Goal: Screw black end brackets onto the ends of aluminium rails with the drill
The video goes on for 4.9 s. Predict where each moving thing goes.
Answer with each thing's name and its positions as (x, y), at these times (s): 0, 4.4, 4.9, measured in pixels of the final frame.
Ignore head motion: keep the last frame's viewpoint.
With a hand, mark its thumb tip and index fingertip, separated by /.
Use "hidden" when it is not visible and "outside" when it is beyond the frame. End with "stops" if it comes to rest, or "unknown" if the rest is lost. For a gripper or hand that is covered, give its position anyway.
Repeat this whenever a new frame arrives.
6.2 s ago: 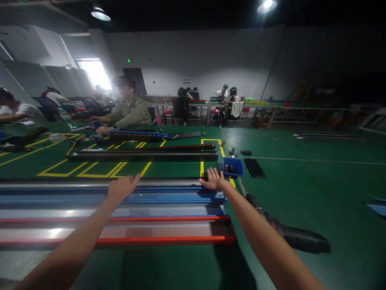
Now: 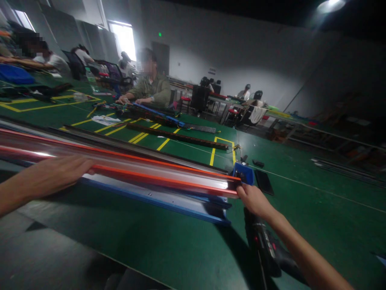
red-edged aluminium rail: (106, 164) (136, 131) (135, 127)
left hand: (78, 170)/(93, 169) (156, 139)/(160, 139) (161, 148)/(163, 144)
right hand: (238, 187)/(239, 197) (222, 156)/(223, 154) (222, 151)/(226, 150)

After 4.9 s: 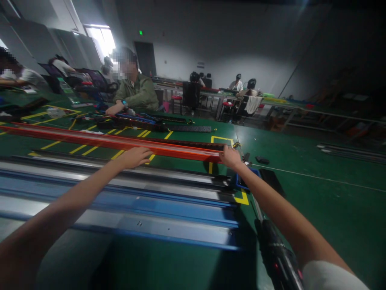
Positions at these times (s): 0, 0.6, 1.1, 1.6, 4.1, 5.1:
shorter black-edged aluminium rail: (136, 172) (136, 172) (127, 173) (121, 173) outside outside
left hand: (149, 160)/(152, 154) (143, 174)/(145, 162) (143, 173)/(144, 162) (142, 171)/(140, 172) (79, 267)/(79, 263) unknown
right hand: (220, 154)/(224, 151) (205, 178)/(210, 171) (202, 182)/(210, 175) (202, 180)/(210, 174) outside/(220, 254) (213, 282)/(220, 240)

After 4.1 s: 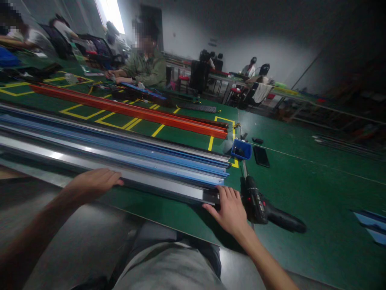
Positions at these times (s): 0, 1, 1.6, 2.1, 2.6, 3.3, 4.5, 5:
long black-edged aluminium rail: (106, 133) (106, 133) (106, 133) (114, 130) (115, 127) (115, 123) (120, 116) (123, 115)
shorter black-edged aluminium rail: (103, 170) (94, 168) (134, 177) stops
right hand: (203, 203)/(213, 188) (207, 197)/(214, 179) (203, 160)/(207, 144) (204, 150)/(208, 144) (203, 145)/(207, 139) (204, 142)/(208, 135) (209, 134)/(213, 128) (209, 133)/(212, 127)

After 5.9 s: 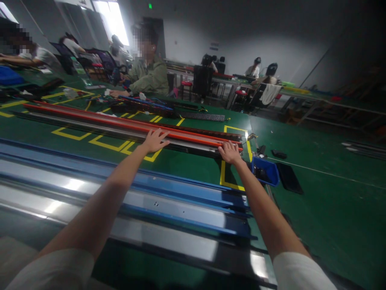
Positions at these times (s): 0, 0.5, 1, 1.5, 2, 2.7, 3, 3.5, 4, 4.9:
blue aluminium rail: (103, 170) (103, 170) (103, 170) (103, 170) (105, 169) (108, 164) (113, 163) (117, 162) (118, 156) (123, 151)
left hand: (168, 142)/(167, 133) (169, 142)/(168, 133) (175, 165)/(180, 153) (173, 163)/(176, 150) (174, 163)/(178, 150) (178, 159)/(180, 146) (177, 157)/(179, 145) (177, 155)/(179, 143) (179, 152)/(182, 140) (180, 146)/(182, 138)
right hand: (219, 148)/(221, 144) (219, 147)/(220, 144) (220, 152)/(225, 144) (219, 171)/(222, 159) (219, 172)/(224, 159) (220, 166)/(226, 154) (220, 164)/(226, 152) (220, 161)/(225, 150) (220, 159)/(226, 147) (220, 151)/(226, 142)

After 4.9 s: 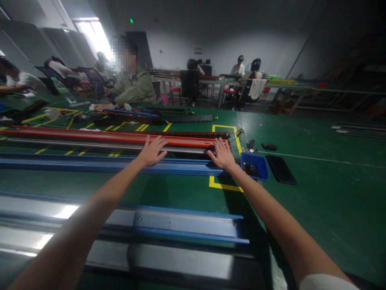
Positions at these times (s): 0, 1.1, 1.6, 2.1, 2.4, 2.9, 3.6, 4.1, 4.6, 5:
blue aluminium rail: (106, 164) (109, 160) (104, 160) (96, 164) stops
blue-edged silver rail with holes: (118, 217) (118, 217) (118, 217) (118, 217) (118, 217) (98, 221) (108, 202) (118, 198) stops
left hand: (166, 152)/(168, 143) (166, 148)/(168, 141) (166, 148)/(167, 142) (163, 151)/(167, 141) (149, 205)/(159, 192) (148, 203)/(154, 197) (155, 192)/(156, 188) (157, 189)/(157, 186) (160, 187)/(161, 185) (161, 186)/(164, 183)
right hand: (207, 151)/(213, 141) (206, 148)/(211, 141) (206, 148)/(212, 145) (209, 179)/(210, 166) (220, 214)/(217, 190) (218, 216)/(216, 190) (248, 173)/(254, 165) (269, 171)/(288, 170) unknown

